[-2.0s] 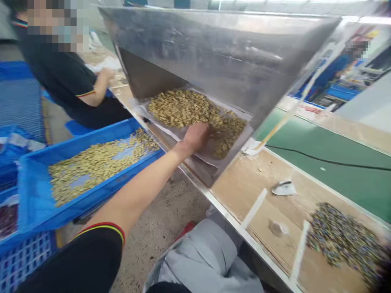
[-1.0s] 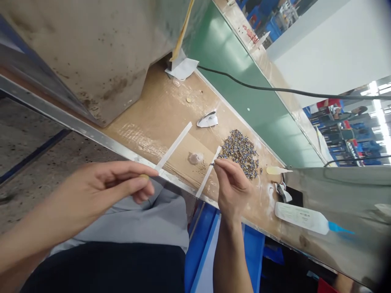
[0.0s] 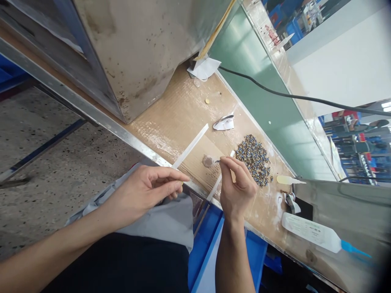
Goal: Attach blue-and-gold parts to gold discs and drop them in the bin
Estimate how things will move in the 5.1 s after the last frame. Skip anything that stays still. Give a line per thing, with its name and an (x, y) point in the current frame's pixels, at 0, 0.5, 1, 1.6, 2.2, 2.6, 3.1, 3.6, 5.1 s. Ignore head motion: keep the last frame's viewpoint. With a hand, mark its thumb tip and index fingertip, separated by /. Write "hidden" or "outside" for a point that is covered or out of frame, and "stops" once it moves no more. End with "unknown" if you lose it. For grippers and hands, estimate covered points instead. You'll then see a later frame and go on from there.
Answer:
small gold disc: (183, 183) (182, 178) (186, 176) hidden hidden (201, 190) (206, 198) (204, 200) (201, 205)
small blue-and-gold part: (218, 161) (221, 160) (227, 162) (218, 181) (230, 185) (227, 191) (215, 200) (211, 201) hidden
left hand: (185, 183)/(187, 181) (190, 183)/(186, 177) (190, 179)/(192, 173) (201, 184)/(201, 180) (198, 184)/(197, 180) (208, 197)/(212, 189) (214, 205)/(223, 187) (211, 205)/(224, 192) (204, 209)/(209, 217)
right hand: (227, 163)/(220, 160) (229, 161)/(225, 159) (234, 164)/(231, 161) (223, 184)/(222, 181) (236, 187)/(238, 184) (232, 193)/(235, 192) (219, 198)/(221, 197) (216, 199)/(217, 198) (211, 213)/(210, 213)

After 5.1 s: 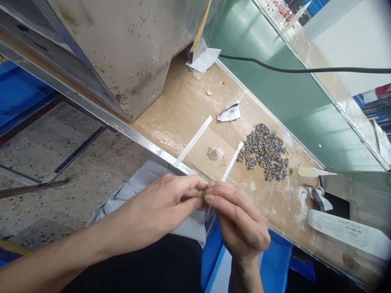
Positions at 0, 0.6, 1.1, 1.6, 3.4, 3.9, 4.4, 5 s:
small gold disc: (201, 195) (202, 199) (208, 199) (215, 206) hidden hidden hidden hidden
small blue-and-gold part: hidden (204, 204) (211, 208) (216, 217) hidden hidden hidden hidden
left hand: (204, 199)/(210, 207) (201, 202)/(207, 209) (199, 201)/(207, 205) (208, 206)/(209, 212) unknown
right hand: (213, 203)/(208, 201) (210, 211)/(208, 210) (224, 210)/(225, 203) (218, 209)/(218, 207) (280, 233)/(277, 235) (269, 224)/(273, 227) (276, 227)/(280, 231) (276, 185)/(271, 180)

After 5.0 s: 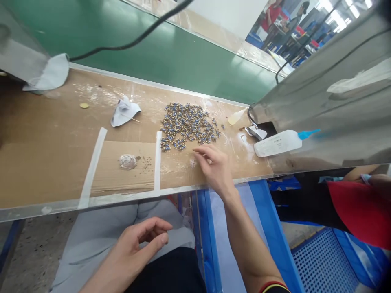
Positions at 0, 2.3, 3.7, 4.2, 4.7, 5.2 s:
small blue-and-gold part: hidden hidden (103, 169) (106, 166) (111, 166) (115, 164)
right hand: (197, 154)/(192, 153) (171, 161)/(171, 160) (111, 164)/(104, 170) (114, 163)/(107, 166) (118, 162)/(112, 164) (120, 164)/(117, 163)

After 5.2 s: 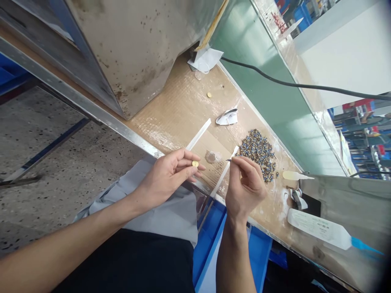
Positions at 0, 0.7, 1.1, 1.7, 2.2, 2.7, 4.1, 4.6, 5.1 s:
small gold disc: (195, 164) (208, 180) (209, 181) (210, 181) (209, 189) (213, 195) hidden hidden hidden
small blue-and-gold part: (229, 160) (215, 181) (214, 181) (212, 185) (210, 193) (215, 203) hidden hidden hidden
left hand: (201, 167)/(200, 162) (211, 184)/(218, 177) (213, 186)/(220, 179) (209, 186)/(217, 182) (206, 195)/(217, 194) (208, 197)/(227, 182) unknown
right hand: (235, 163)/(233, 161) (223, 184)/(221, 186) (221, 184)/(220, 186) (218, 191)/(217, 191) (211, 202)/(214, 203) (220, 197)/(219, 195) (263, 229)/(263, 232) (252, 223)/(255, 227) (270, 236)/(268, 238)

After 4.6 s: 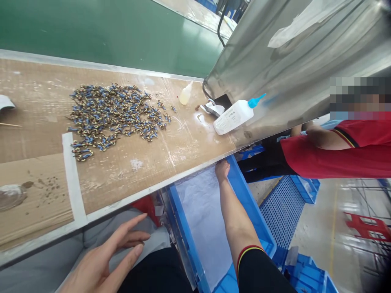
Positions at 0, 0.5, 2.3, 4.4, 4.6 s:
small blue-and-gold part: hidden hidden hidden (83, 184) (26, 200)
right hand: (215, 160)/(220, 159) (225, 159)/(226, 161) unknown

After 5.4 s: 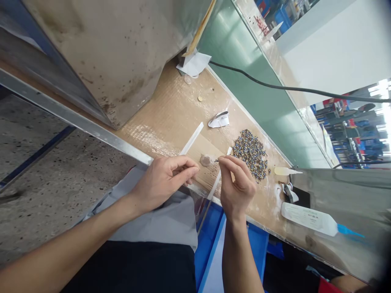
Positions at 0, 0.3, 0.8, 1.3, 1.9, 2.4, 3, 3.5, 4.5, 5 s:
small gold disc: (195, 166) (193, 164) (193, 166) (195, 167) (195, 168) (194, 168) (193, 167) (208, 193) (252, 234) hidden
small blue-and-gold part: (216, 160) (215, 161) (218, 158) (219, 157) (200, 170) (199, 170) (203, 185) (207, 198) (252, 243) hidden
left hand: (198, 169)/(198, 178) (194, 168)/(204, 162) (197, 169)/(202, 165) (200, 172)/(202, 166) (200, 173)/(205, 167) (197, 173)/(204, 167) (195, 169)/(201, 168) (201, 194)/(210, 193) unknown
right hand: (225, 163)/(218, 161) (224, 164)/(217, 161) (227, 160)/(222, 157) (228, 160)/(221, 156) (206, 173)/(202, 170) (205, 172)/(200, 169) (202, 173)/(196, 169) (209, 204)/(213, 204) (253, 233)/(252, 234) (235, 237)/(235, 235)

